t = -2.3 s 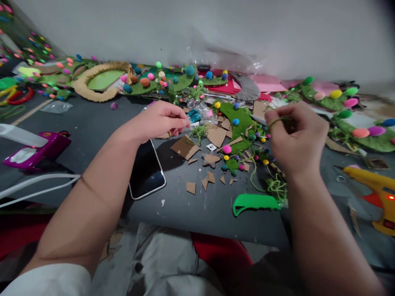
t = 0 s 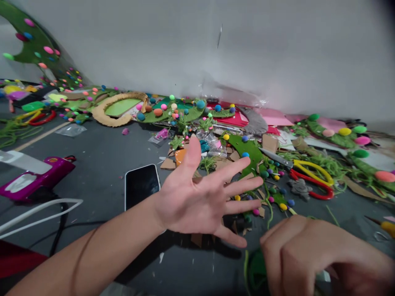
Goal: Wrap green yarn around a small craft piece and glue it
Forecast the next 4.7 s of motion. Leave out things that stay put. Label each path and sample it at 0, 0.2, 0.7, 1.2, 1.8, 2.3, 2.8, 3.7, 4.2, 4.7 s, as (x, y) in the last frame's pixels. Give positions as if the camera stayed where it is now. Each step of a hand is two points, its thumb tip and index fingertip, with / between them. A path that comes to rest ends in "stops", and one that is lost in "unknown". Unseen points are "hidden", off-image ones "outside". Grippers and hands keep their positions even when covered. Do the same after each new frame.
green yarn strand: hidden (297, 221) (260, 201) (272, 193) (222, 237) (198, 233) (223, 249) (285, 295) (286, 290) (288, 294)
small cardboard star with grey yarn: (221, 199) (221, 199) (221, 199) (221, 199) (221, 199) (221, 199) (221, 199) (224, 199) (224, 195) (239, 189)
left hand: (206, 144)/(255, 160) (240, 173)/(236, 170) (235, 198)/(242, 176) (215, 154)/(212, 160) (162, 100)/(164, 115) (174, 103)/(175, 120) (237, 188)/(225, 191) (229, 204)/(222, 197) (224, 204)/(215, 191) (244, 203)/(235, 195)

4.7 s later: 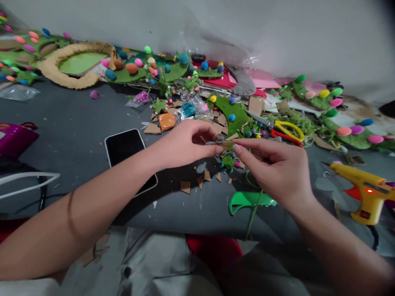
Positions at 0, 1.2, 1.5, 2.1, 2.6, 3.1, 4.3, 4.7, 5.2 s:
green yarn strand: (254, 210) (257, 213) (254, 211) (258, 214) (260, 215) (260, 219) (260, 216) (260, 215) (258, 222)
small cardboard star with grey yarn: (222, 146) (226, 147) (226, 147) (228, 149) (233, 147) hidden (229, 150) (228, 165) (223, 151)
left hand: (225, 153)/(218, 148) (231, 148)/(226, 152) (232, 149)/(229, 152) (233, 153)/(230, 148) (229, 156)/(240, 151) (227, 159)/(248, 150) (228, 149)/(237, 133) (229, 172)/(234, 149) (230, 156)/(236, 139)
right hand: (236, 148)/(233, 143) (240, 152)/(235, 147) (237, 151)/(234, 148) (240, 150)/(236, 144) (247, 151)/(238, 145) (244, 156)/(241, 156) (246, 157)/(235, 155) (236, 164)/(233, 168) (239, 161)/(231, 161)

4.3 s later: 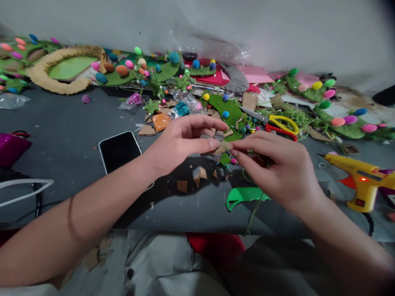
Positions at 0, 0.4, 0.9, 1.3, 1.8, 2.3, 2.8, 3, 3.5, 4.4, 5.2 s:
green yarn strand: (254, 210) (255, 210) (252, 216) (251, 218) (251, 212) (252, 209) (250, 209) (250, 209) (249, 214) (252, 210) (240, 193)
small cardboard star with grey yarn: (222, 147) (223, 162) (216, 149) (217, 137) (223, 146) (225, 163) (223, 164) (222, 162) (220, 147) (228, 167) (221, 161)
left hand: (220, 146)/(228, 130) (223, 169)/(227, 146) (223, 153)/(228, 136) (224, 137)/(225, 122) (227, 146)/(230, 133) (225, 168)/(226, 154) (221, 168)/(225, 156) (222, 167)/(226, 155) (227, 149)/(224, 134) (230, 166)/(237, 155) (225, 162)/(228, 155)
right hand: (238, 153)/(228, 152) (230, 161)/(227, 165) (231, 157)/(224, 158) (236, 160)/(225, 151) (239, 158)/(230, 158) (234, 160)/(231, 164) (223, 162)/(226, 168) (225, 161)/(226, 164) (231, 159)/(226, 160) (237, 165)/(234, 168) (231, 159)/(231, 163)

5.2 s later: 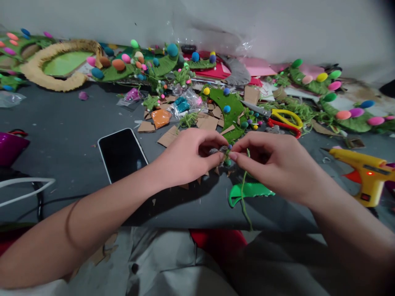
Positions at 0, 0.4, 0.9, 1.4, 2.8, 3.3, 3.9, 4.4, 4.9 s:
green yarn strand: (243, 189) (248, 199) (248, 189) (248, 190) (247, 205) (243, 190) (241, 191) (242, 190) (246, 190)
small cardboard star with grey yarn: (223, 156) (222, 139) (232, 155) (230, 159) (227, 140) (233, 159) (224, 154) (227, 137) (226, 157)
left hand: (227, 158)/(230, 150) (227, 143)/(228, 131) (232, 152)/(237, 140) (237, 163)/(234, 151) (231, 143)/(229, 128) (237, 162)/(243, 146) (229, 158)/(233, 147) (232, 142)/(233, 125) (228, 162)/(232, 153)
right hand: (233, 154)/(233, 159) (239, 158)/(229, 153) (242, 157)/(235, 161) (239, 159)/(235, 161) (244, 164)/(233, 157) (240, 158)/(238, 163) (233, 160)/(233, 164) (243, 155)/(236, 158) (239, 155)/(238, 159)

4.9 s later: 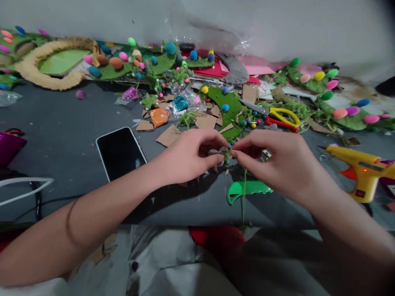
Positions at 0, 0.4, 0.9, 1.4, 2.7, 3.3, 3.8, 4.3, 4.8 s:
green yarn strand: (244, 187) (242, 188) (242, 200) (243, 187) (243, 192) (241, 196) stops
small cardboard star with grey yarn: (224, 155) (221, 143) (223, 137) (228, 157) (231, 153) (222, 147) (223, 132) (222, 131) (224, 133)
left hand: (227, 160)/(230, 151) (227, 147)/(227, 136) (227, 141)/(225, 127) (231, 160)/(237, 150) (233, 155)/(237, 142) (227, 152)/(229, 141) (227, 138)/(226, 123) stops
right hand: (237, 153)/(236, 157) (238, 153)/(228, 153) (240, 156)/(228, 153) (237, 151)/(233, 155) (240, 151)/(232, 153) (232, 154)/(231, 159) (238, 155)/(229, 153) (239, 156)/(230, 144) (243, 157)/(229, 148)

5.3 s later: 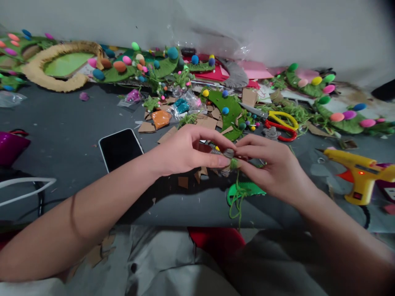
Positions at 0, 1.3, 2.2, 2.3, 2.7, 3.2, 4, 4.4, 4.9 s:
green yarn strand: (237, 189) (234, 183) (232, 181) (231, 181) (225, 157) (237, 167) (230, 140) stops
small cardboard star with grey yarn: (230, 160) (224, 136) (222, 156) (221, 153) (224, 139) (230, 165) (222, 133) (219, 124) (225, 136)
left hand: (231, 165)/(238, 152) (226, 140)/(227, 126) (226, 160)/(228, 149) (225, 154)/(228, 143) (227, 143)/(228, 129) (232, 167)/(235, 155) (226, 139)/(222, 125) (221, 130)/(220, 115) (228, 142)/(227, 127)
right hand: (235, 157)/(231, 163) (238, 161)/(230, 150) (231, 157)/(232, 160) (230, 157)/(229, 160) (235, 157)/(229, 158) (238, 151)/(233, 153) (234, 159)/(234, 162) (238, 153)/(251, 166) (244, 158)/(236, 127)

